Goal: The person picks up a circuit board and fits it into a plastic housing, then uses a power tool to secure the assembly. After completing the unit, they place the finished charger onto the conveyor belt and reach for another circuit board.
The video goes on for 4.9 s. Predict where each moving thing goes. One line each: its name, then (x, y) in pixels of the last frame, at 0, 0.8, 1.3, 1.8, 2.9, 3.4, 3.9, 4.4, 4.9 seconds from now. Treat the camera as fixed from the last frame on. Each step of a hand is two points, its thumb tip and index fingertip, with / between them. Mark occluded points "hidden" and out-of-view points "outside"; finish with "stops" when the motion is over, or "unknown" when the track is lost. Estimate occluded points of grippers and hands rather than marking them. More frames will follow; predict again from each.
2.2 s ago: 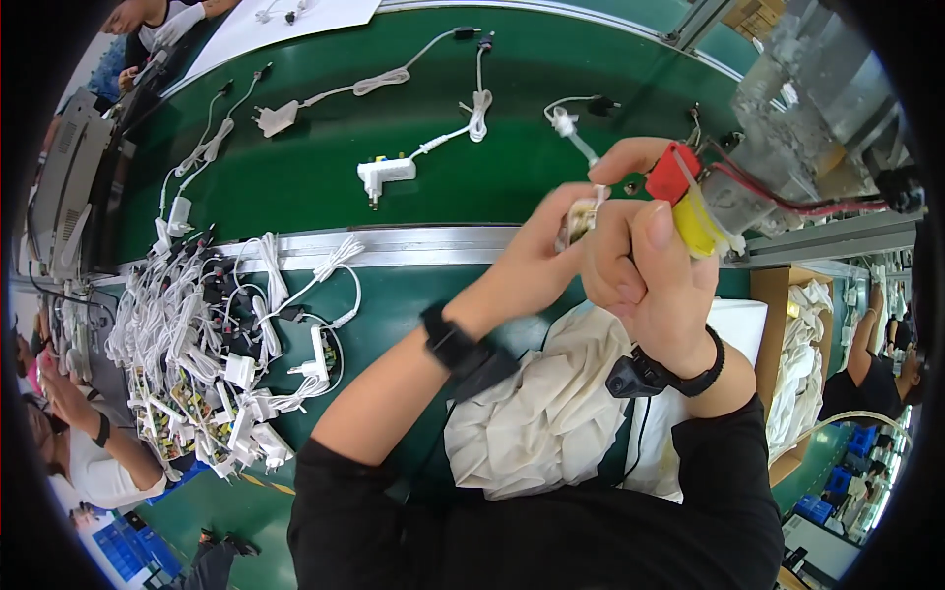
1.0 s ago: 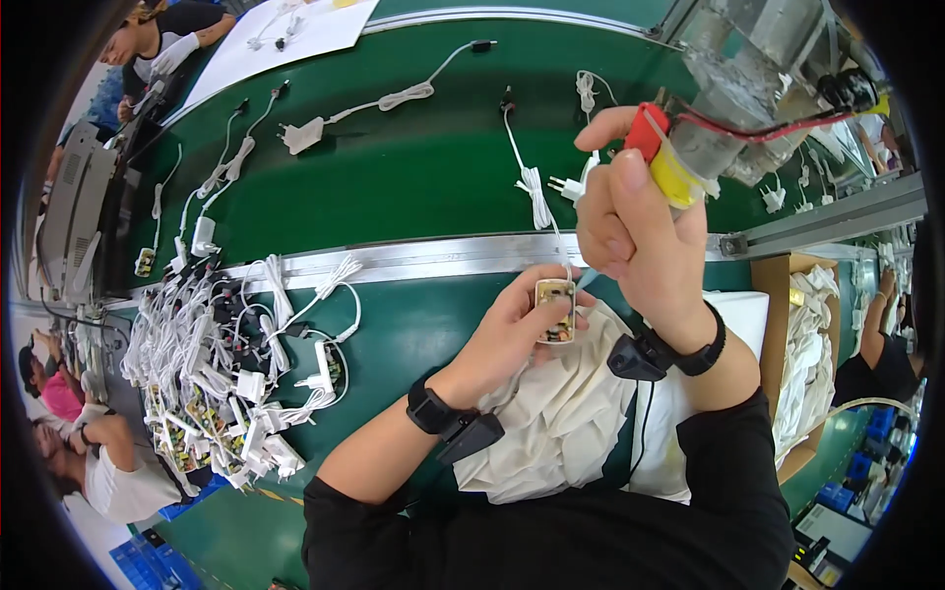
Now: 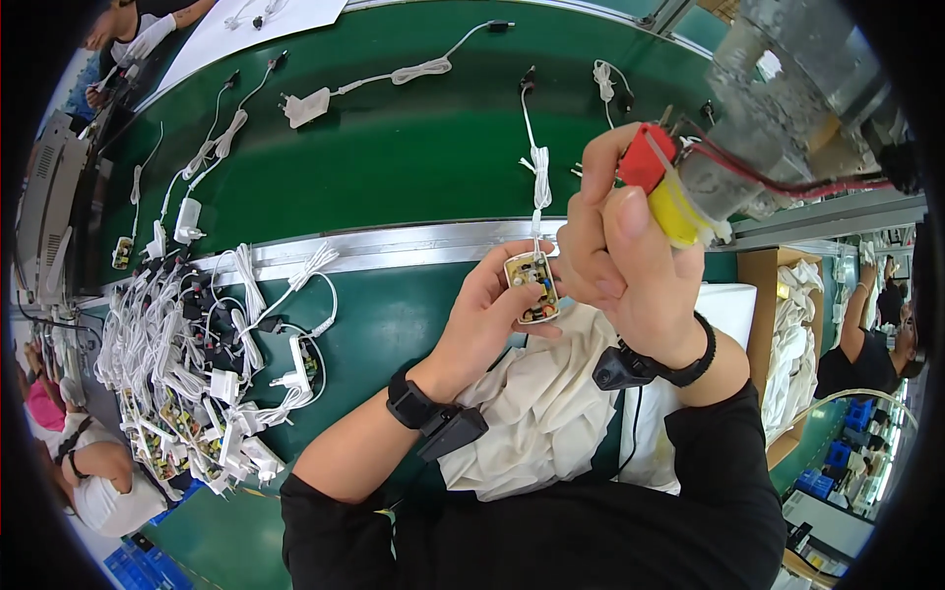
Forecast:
glue dispenser tool with red trigger: (691, 189) (682, 203) (705, 190) (692, 184) (686, 151) (696, 156) (687, 186) (674, 198) (672, 187)
white charger with cable: (532, 288) (542, 291) (633, 89) (615, 164) (615, 164) (615, 164) hidden hidden hidden
white charger with cable: (307, 108) (307, 108) (307, 108) (307, 108) (576, 298) (569, 295) (539, 282) (537, 288) (501, 200)
left hand: (537, 288)/(550, 249) (540, 282)/(562, 251) (635, 129)/(633, 96) (437, 98)/(433, 67) (563, 316)/(573, 275) (560, 313)/(573, 271) (535, 286)/(549, 251) (531, 277)/(558, 254) (549, 199)/(553, 159)
right hand: (632, 189)/(586, 172) (629, 221)/(573, 188) (649, 186)/(579, 161) (633, 186)/(580, 156) (626, 143)/(586, 143) (644, 144)/(590, 141) (619, 194)/(591, 178) (617, 207)/(562, 181) (603, 187)/(538, 163)

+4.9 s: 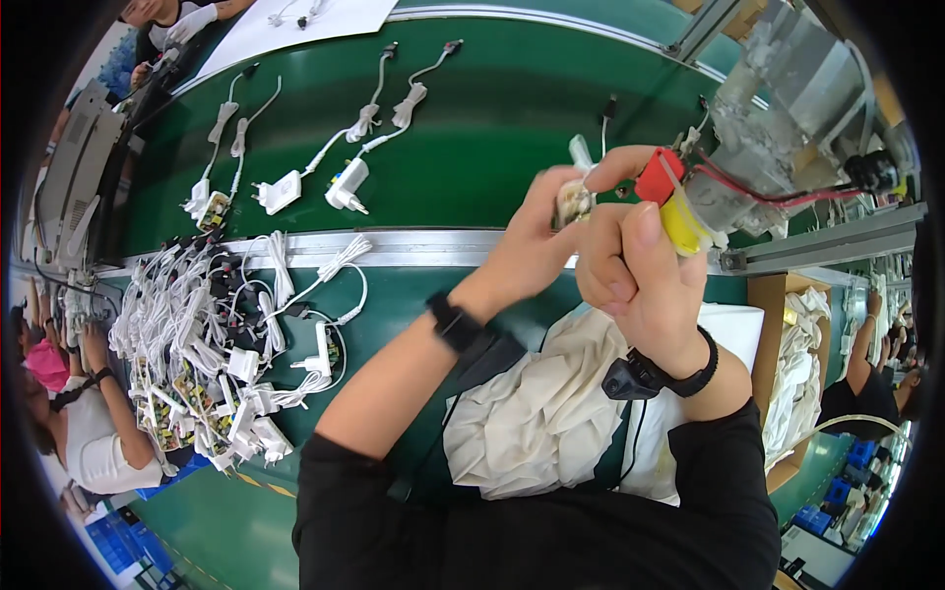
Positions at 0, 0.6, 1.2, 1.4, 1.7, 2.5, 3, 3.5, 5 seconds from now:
glue dispenser tool with red trigger: (697, 204) (710, 205) (719, 193) (712, 188) (706, 189) (700, 202) (695, 207) (707, 206) (699, 181)
white charger with cable: (573, 204) (611, 169) (611, 169) (611, 169) (611, 169) (611, 169) hidden hidden hidden
white charger with cable: (347, 184) (397, 167) (558, 307) (577, 320) (578, 317) (559, 293) (575, 291) (633, 131) (618, 169)
white charger with cable: (278, 192) (278, 192) (278, 192) (278, 192) (278, 192) (278, 192) (278, 192) (278, 192) (591, 303)
left hand: (587, 218)/(592, 183) (395, 169)/(379, 151) (569, 300)/(564, 276) (585, 323)/(594, 290) (584, 326)/(595, 287) (562, 294)/(576, 261) (566, 291)/(588, 266) (643, 177)/(642, 138) (583, 324)/(593, 289)
right hand: (651, 198)/(597, 180) (661, 195)/(616, 181) (668, 176)/(627, 168) (665, 172)/(625, 166) (663, 176)/(621, 170) (643, 205)/(622, 193) (651, 209)/(606, 189) (657, 198)/(607, 183) (652, 168)/(618, 170)

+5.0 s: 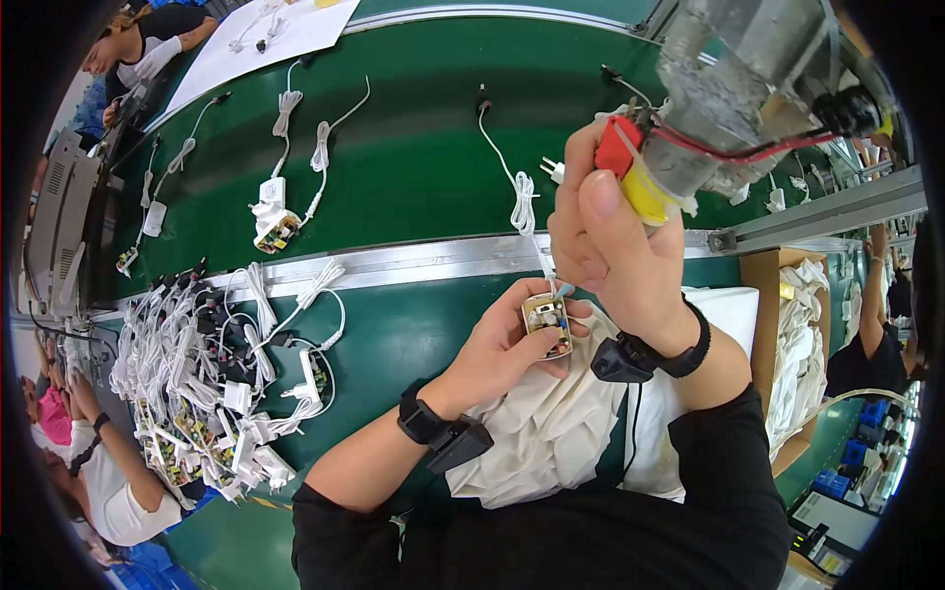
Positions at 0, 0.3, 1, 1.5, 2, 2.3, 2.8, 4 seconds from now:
glue dispenser tool with red trigger: (661, 174) (663, 179) (655, 213) (626, 231) (640, 208) (643, 204) (658, 190) (643, 209)
white charger with cable: (546, 324) (542, 327) (513, 313) (492, 329) (493, 147) (512, 173) (512, 173) hidden
white charger with cable: (278, 232) (278, 232) (278, 232) (278, 232) (278, 232) (339, 246) (459, 274) (509, 308)
left hand: (557, 331)/(567, 290) (556, 330)/(566, 290) (527, 300)/(545, 267) (520, 301)/(544, 271) (539, 171)/(533, 139) (371, 200)/(366, 182) (481, 256)/(477, 236) (525, 302)/(536, 268)
right hand: (595, 168)/(562, 170) (601, 176)/(559, 164) (595, 220)/(552, 203) (555, 247)/(517, 213) (554, 216)/(512, 195) (563, 204)/(528, 186) (578, 184)/(539, 172) (581, 218)/(543, 196)

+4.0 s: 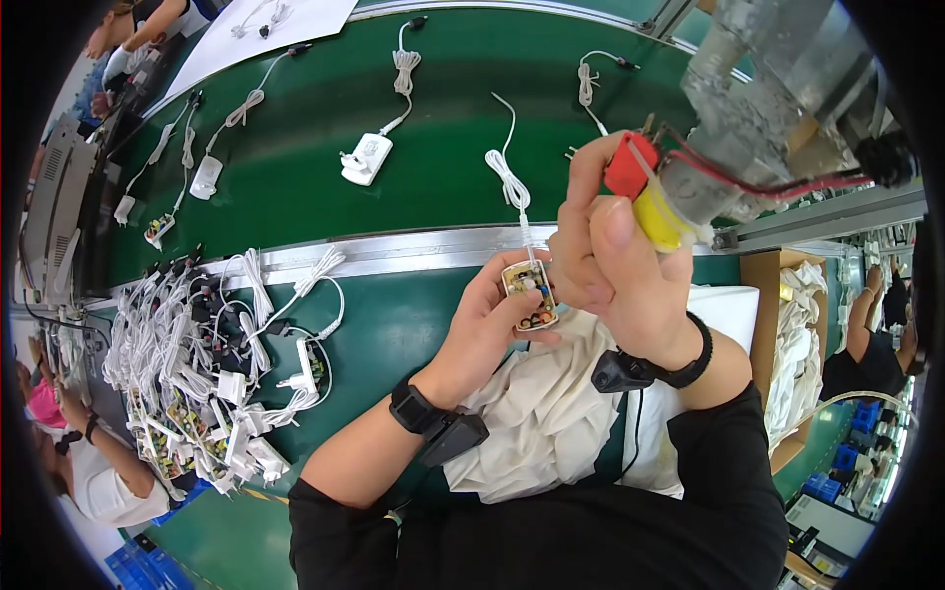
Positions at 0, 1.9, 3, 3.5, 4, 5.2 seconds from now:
glue dispenser tool with red trigger: (673, 198) (680, 187) (683, 178) (670, 216) (652, 228) (687, 205)
white charger with cable: (529, 295) (565, 162) (565, 162) hidden hidden hidden
white charger with cable: (365, 158) (454, 138) (538, 323) (511, 304) (514, 309) (568, 152)
white charger with cable: (205, 177) (205, 177) (205, 177) (205, 177) (205, 177) (336, 122)
left hand: (536, 292)/(547, 259) (474, 150)/(449, 122) (554, 323)/(565, 280) (524, 294)/(540, 257) (516, 286)/(547, 260) (341, 110)/(314, 100)
right hand: (619, 202)/(572, 181) (616, 182)/(565, 165) (622, 165)/(572, 155) (602, 228)/(549, 183) (577, 255)/(532, 191) (629, 206)/(578, 177)

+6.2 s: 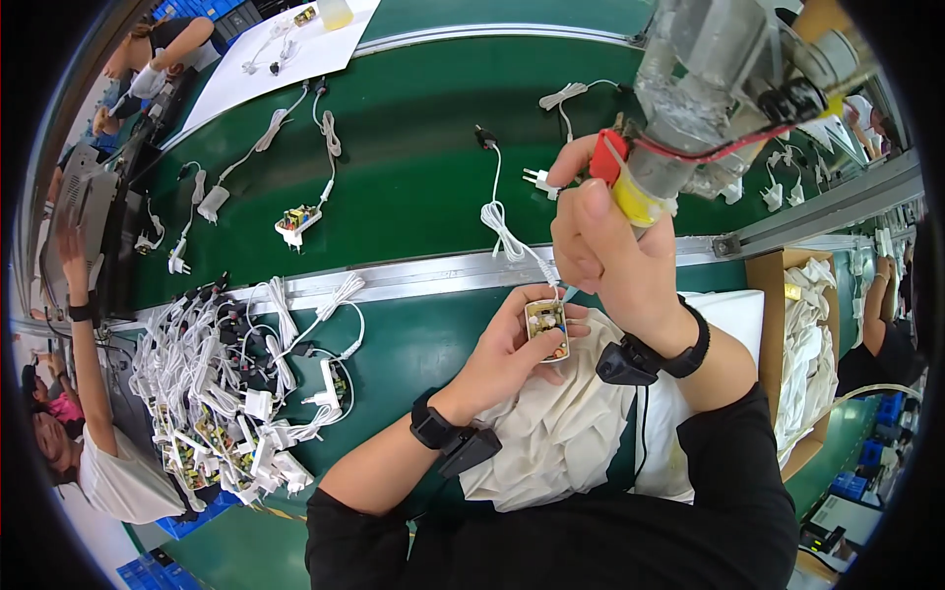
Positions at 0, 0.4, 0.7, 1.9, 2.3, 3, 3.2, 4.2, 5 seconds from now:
glue dispenser tool with red trigger: (650, 180) (642, 190) (648, 189) (634, 227) (637, 215) (647, 200) (656, 193) (653, 188) (628, 221)
white charger with cable: (546, 329) (543, 326) (541, 323) (535, 316) (542, 271) (552, 189) (552, 189) (552, 189) hidden
white charger with cable: (298, 223) (298, 223) (298, 223) (298, 223) (298, 223) (457, 214) (526, 245) (544, 320) (533, 310)
right hand: (587, 175)/(558, 177) (578, 194)/(556, 193) (593, 190)/(555, 184) (579, 251)/(539, 209) (579, 222)/(538, 212) (594, 204)/(554, 197) (607, 193)/(562, 189) (604, 189)/(560, 186) (577, 231)/(538, 209)

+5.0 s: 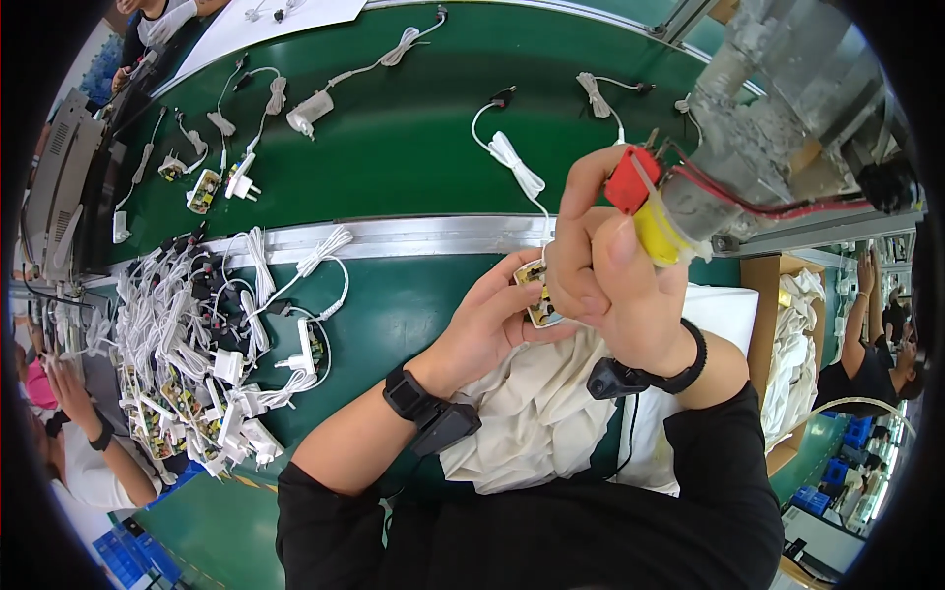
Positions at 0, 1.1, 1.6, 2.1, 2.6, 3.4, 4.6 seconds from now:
glue dispenser tool with red trigger: (676, 215) (685, 201) (684, 200) (688, 194) (691, 188) (679, 215) (672, 209)
white charger with cable: (542, 292) (565, 136) (561, 151) (561, 151) (561, 151) hidden hidden
white charger with cable: (310, 112) (310, 112) (456, 100) (543, 312) (544, 324) (507, 304) hidden
left hand: (537, 286)/(558, 259) (542, 122)/(526, 96) (417, 132)/(400, 117) (539, 295)/(541, 268) (552, 326)/(563, 281) (516, 287)/(531, 246) (558, 141)/(549, 103)
right hand: (629, 219)/(570, 183) (634, 199)/(586, 180) (638, 196)/(584, 180) unknown

